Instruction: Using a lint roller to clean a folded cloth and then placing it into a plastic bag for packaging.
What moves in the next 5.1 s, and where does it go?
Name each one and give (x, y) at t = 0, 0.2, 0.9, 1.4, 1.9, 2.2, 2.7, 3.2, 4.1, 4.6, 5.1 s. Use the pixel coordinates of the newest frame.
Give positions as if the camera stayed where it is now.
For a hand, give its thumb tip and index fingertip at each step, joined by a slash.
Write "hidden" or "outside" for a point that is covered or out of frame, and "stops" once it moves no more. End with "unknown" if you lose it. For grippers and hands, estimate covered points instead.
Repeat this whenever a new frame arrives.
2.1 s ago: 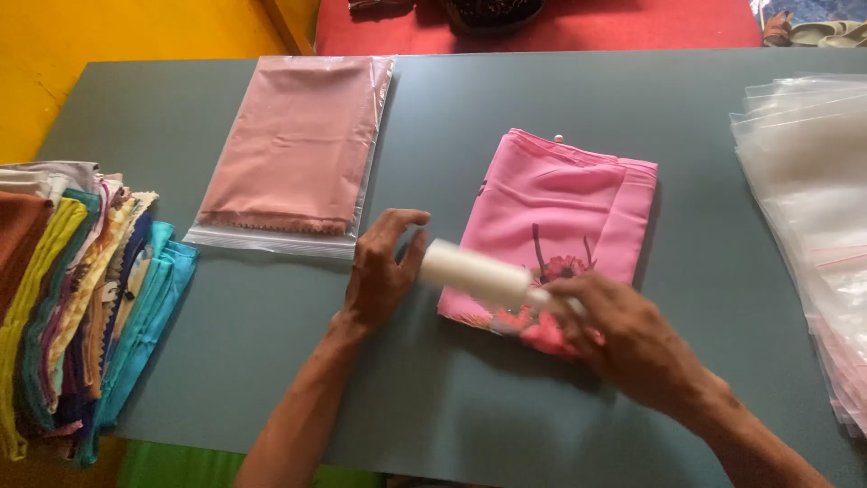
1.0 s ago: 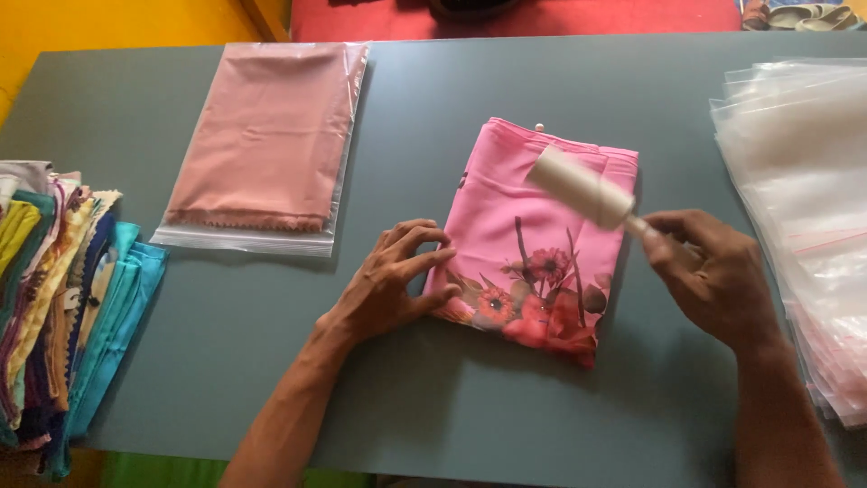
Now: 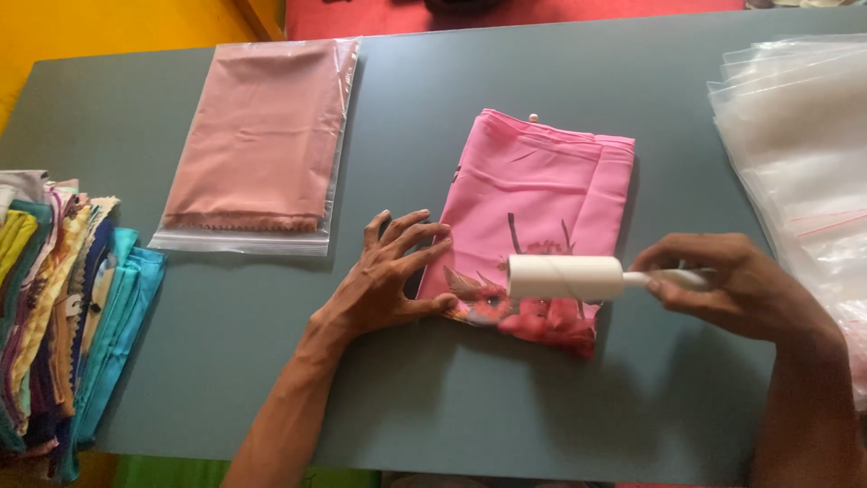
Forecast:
white lint roller: (591, 278) (601, 326) (636, 181) (637, 165) (552, 213) (601, 180) (610, 182) (598, 230) (593, 298) (627, 271) (539, 277)
folded pink floral cloth: (531, 230) (531, 230) (531, 230) (524, 249) stops
left hand: (456, 306)/(452, 246) (456, 305)/(452, 245) (457, 305)/(451, 233) (468, 325)/(416, 332) (458, 295)/(465, 234) (459, 302)/(458, 226) (459, 307)/(455, 227) (459, 312)/(454, 224) (460, 344)/(461, 230) stops
right hand: (651, 290)/(637, 281) (665, 318)/(647, 322) (645, 237)/(665, 260) (642, 223)/(657, 242) (598, 255)/(592, 241) (638, 231)/(638, 220) (631, 246)/(635, 224) (621, 291)/(622, 280) (634, 371)/(637, 351) (647, 342)/(668, 331) (582, 329)/(586, 315)

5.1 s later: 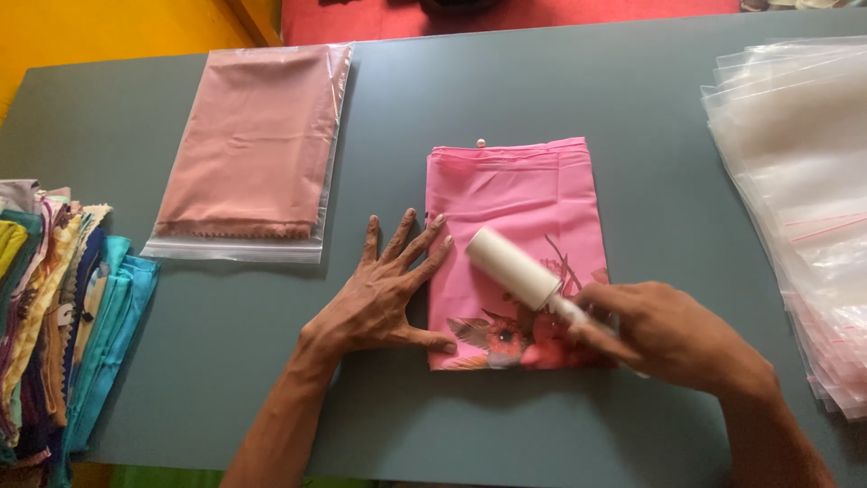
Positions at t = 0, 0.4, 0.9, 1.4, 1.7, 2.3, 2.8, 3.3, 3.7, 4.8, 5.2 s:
white lint roller: (534, 282) (600, 186) (618, 184) (607, 188) (606, 198) (609, 187) (614, 196) (619, 134) (634, 125) (649, 166) (575, 258)
folded pink floral cloth: (518, 252) (518, 252) (518, 252) (518, 257) (518, 255) (518, 256) (522, 307) (526, 301) (526, 296) (513, 253) (513, 253)
left hand: (453, 351)/(454, 235) (453, 350)/(456, 240) (451, 348)/(454, 238) (446, 277)/(435, 233) (454, 304)/(436, 233) (465, 302)/(445, 244) (462, 332)/(445, 270) (479, 236)/(443, 218) (475, 224)/(459, 190) (489, 309)/(492, 286) (493, 342)/(497, 257)
right hand: (577, 334)/(581, 321) (616, 250)/(626, 238) (629, 235)/(638, 233) (589, 262)/(625, 262) (593, 290)/(634, 278) (581, 280)/(612, 255) (603, 276)/(631, 268) (574, 224)/(612, 200) (587, 206)/(621, 178) (643, 241)/(667, 251) (624, 293)/(609, 273)

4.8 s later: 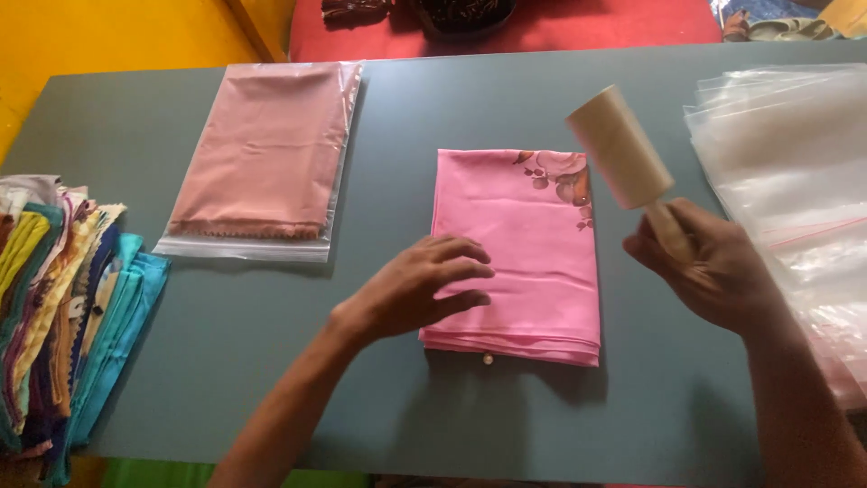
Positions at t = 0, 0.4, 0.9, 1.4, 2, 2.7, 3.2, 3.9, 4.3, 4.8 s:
white lint roller: (635, 171) (568, 260) (625, 168) (555, 207) (522, 180) (496, 212) (489, 276) (490, 337) (531, 269) (558, 270)
left hand: (489, 301)/(492, 280) (492, 336)/(496, 255) (488, 335)/(504, 269) (474, 323)/(468, 235) (472, 328)/(468, 243) (440, 247)/(433, 191) (427, 243)/(447, 214) (436, 262)/(450, 232) (452, 316)/(459, 234) (448, 328)/(457, 231)
right hand: (631, 240)/(653, 250) (615, 292)/(601, 274) (648, 211)/(647, 207) (593, 242)/(584, 223) (556, 211)/(550, 193) (535, 238)/(521, 222) (537, 298)/(524, 293) (546, 342)/(528, 335) (585, 302)/(563, 273) (611, 295)/(588, 278)

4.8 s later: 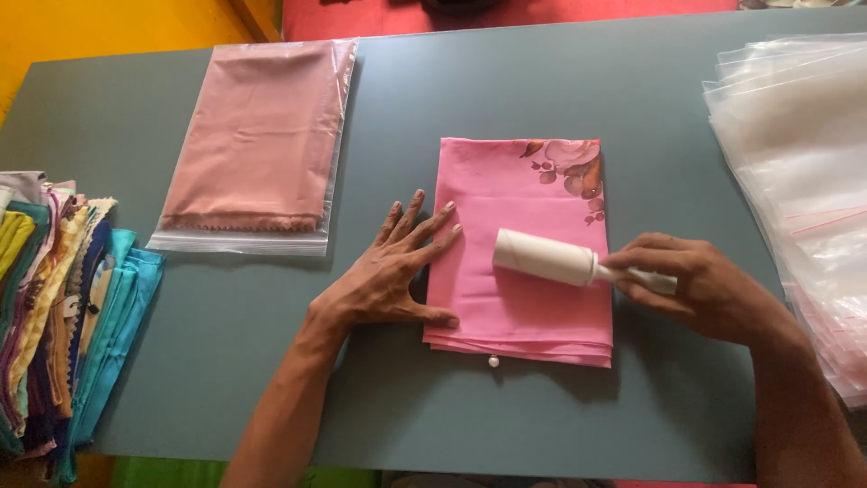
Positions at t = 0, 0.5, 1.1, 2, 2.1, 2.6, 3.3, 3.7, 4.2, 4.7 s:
white lint roller: (569, 263) (596, 258) (611, 313) (583, 273) (581, 258) (551, 215) (523, 162) (506, 148) (513, 193) (506, 264)
left hand: (454, 323)/(463, 223) (456, 325)/(463, 222) (455, 326)/(463, 223) (455, 326)/(464, 224) (455, 326)/(464, 225) (455, 326)/(464, 225) (457, 332)/(467, 228) (459, 335)/(470, 229) (424, 238)/(426, 191) (426, 238)/(444, 213)
right hand: (625, 290)/(601, 271) (653, 284)/(630, 265) (670, 321)/(642, 313) (641, 293)/(616, 278) (637, 281)/(613, 261) (603, 244)/(588, 221) (569, 197)/(551, 174) (543, 178)/(528, 157) (566, 221)/(553, 201) (562, 291)/(541, 265)

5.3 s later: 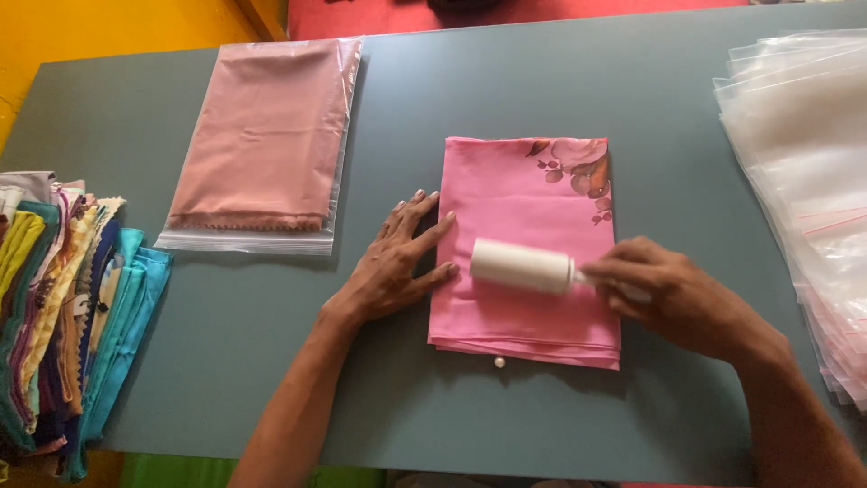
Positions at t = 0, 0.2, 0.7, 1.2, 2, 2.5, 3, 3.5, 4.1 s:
white lint roller: (546, 270) (547, 344) (580, 339) (626, 349) (635, 308) (660, 184) (709, 176) (762, 264) (781, 279)
folded pink floral cloth: (526, 248) (526, 248) (526, 248) (526, 248) (526, 248) (526, 248) (526, 248) (525, 250) (520, 306)
left hand: (454, 268)/(457, 217) (453, 268)/(455, 217) (460, 302)/(455, 212) (460, 306)/(455, 212) (459, 307)/(455, 213) (459, 305)/(454, 213) (481, 292)/(480, 238) (517, 393)/(515, 338) (519, 420)/(501, 410)
right hand: (610, 299)/(580, 272) (615, 345)/(579, 334) (640, 339)/(606, 325) (680, 338)/(648, 336) (689, 318)/(660, 307) (685, 234)/(673, 229) (720, 222)/(728, 209) (762, 317)/(778, 305) (756, 337)/(795, 315)

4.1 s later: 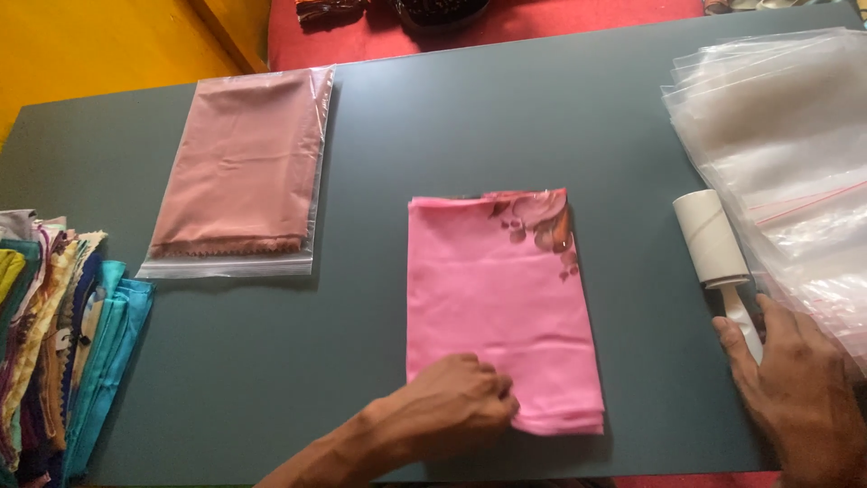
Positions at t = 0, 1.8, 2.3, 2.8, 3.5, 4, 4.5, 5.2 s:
white lint roller: (718, 260) (675, 267) (675, 267) (675, 267) (656, 273) (824, 155) (805, 175) (803, 177)
clear plastic zip bag: hidden hidden (778, 135) (576, 266) (466, 182) (465, 156) (456, 155) (469, 120)
left hand: (505, 421)/(487, 412) (516, 366)/(505, 349) (517, 363)/(514, 337) (465, 313)/(445, 216) (375, 133)/(352, 95) (506, 291)/(492, 254) (478, 254)/(473, 263) (434, 201)/(438, 197)

